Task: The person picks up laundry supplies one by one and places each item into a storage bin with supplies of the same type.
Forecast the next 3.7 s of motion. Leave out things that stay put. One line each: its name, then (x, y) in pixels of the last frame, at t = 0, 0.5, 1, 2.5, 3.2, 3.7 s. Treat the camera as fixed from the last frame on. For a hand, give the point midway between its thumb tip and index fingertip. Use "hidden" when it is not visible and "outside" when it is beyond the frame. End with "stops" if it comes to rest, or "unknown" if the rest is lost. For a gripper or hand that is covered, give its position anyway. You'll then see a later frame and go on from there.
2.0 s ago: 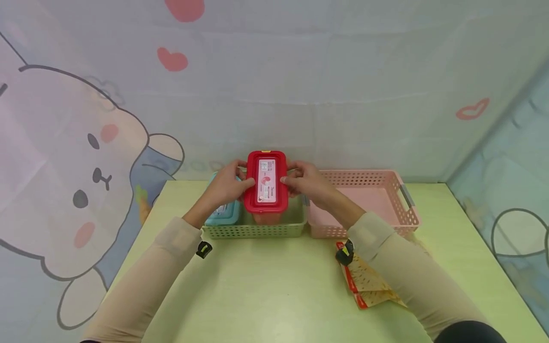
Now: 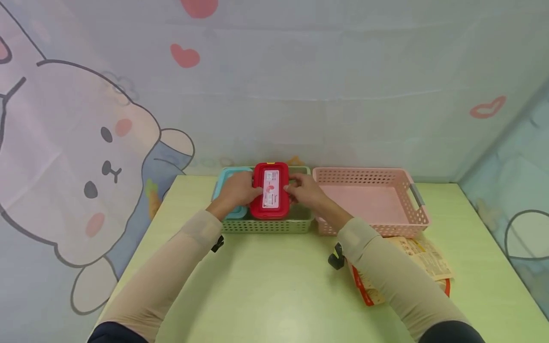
left hand: (260, 188) (260, 190) (262, 191) (263, 193) (264, 188) (272, 182)

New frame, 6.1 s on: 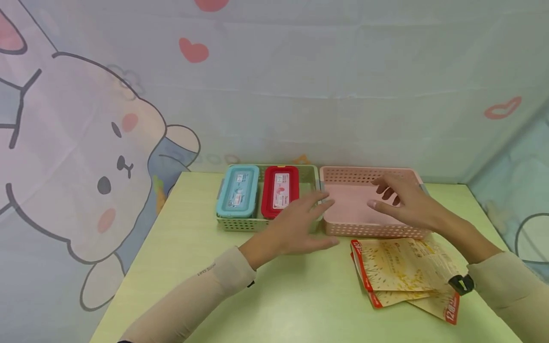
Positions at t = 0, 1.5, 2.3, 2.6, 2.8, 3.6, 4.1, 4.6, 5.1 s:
yellow pouch with red bottom edge: (398, 265) (400, 266) (402, 266) (400, 265) (394, 264) (389, 272) (383, 284) stops
left hand: (331, 217) (376, 262) (398, 258) (397, 256) (395, 255) (398, 241) (388, 241) (382, 245) (379, 240)
right hand: (363, 192) (397, 245) (407, 249) (407, 251) (406, 250) (396, 246) (391, 247) (390, 252) (397, 262)

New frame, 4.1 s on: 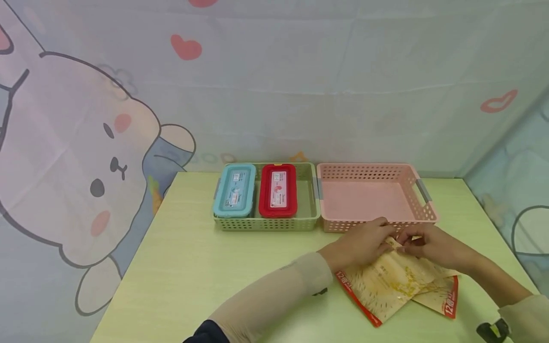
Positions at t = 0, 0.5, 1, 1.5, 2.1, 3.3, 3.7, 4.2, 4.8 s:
yellow pouch with red bottom edge: (383, 280) (381, 283) (380, 279) (378, 276) (374, 265) (374, 251) (377, 233) (375, 224) (374, 210)
left hand: (386, 237) (381, 241) (377, 237) (368, 232) (360, 228) (347, 228) (343, 214) (342, 206) (341, 188)
right hand: (389, 243) (388, 248) (396, 258) (396, 254) (395, 257) (393, 239) (394, 224) (393, 215) (392, 205)

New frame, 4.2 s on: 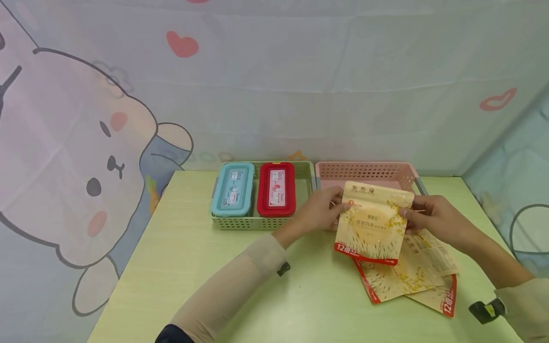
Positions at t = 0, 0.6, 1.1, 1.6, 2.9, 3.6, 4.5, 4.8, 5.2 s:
yellow pouch with red bottom edge: (373, 223) (373, 209) (374, 198) (375, 189) (369, 165) (358, 175) (353, 189) (352, 191) (351, 196)
left hand: (340, 205) (340, 187) (339, 187) (338, 188) (335, 175) (333, 182) (337, 200) (334, 200) (330, 203)
right hand: (392, 214) (391, 203) (392, 199) (393, 188) (383, 164) (372, 171) (364, 185) (364, 188) (363, 191)

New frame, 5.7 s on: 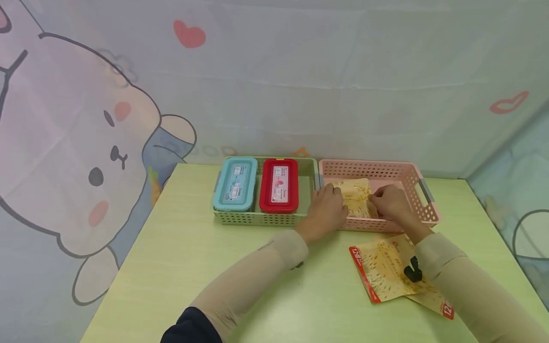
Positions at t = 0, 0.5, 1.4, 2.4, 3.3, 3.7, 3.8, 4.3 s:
left hand: (335, 201) (335, 200) (336, 201) (337, 202) (337, 202) (336, 202) (336, 201) (361, 204)
right hand: (363, 197) (364, 199) (364, 199) (363, 198) (362, 194) (361, 189) (362, 187) (375, 191)

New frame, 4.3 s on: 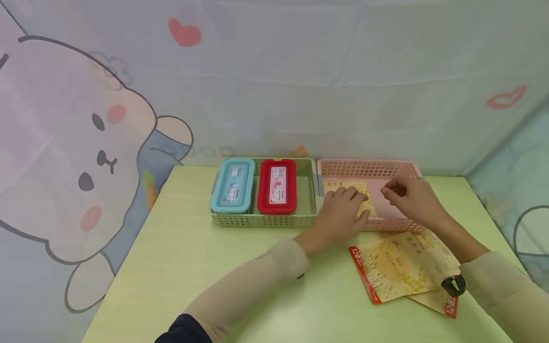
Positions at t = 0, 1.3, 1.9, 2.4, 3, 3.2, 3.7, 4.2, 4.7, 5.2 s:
yellow pouch with red bottom edge: (397, 267) (402, 267) (401, 269) (400, 269) (396, 268) (397, 264) (396, 256) (396, 232) (382, 199) (377, 196)
left hand: (360, 203) (379, 252) (377, 254) (376, 255) (370, 241) (374, 237) (376, 234) (368, 218) (356, 191) (352, 187)
right hand: (374, 191) (403, 237) (406, 242) (402, 241) (400, 234) (399, 229) (395, 218) (400, 202) (402, 198) (394, 205)

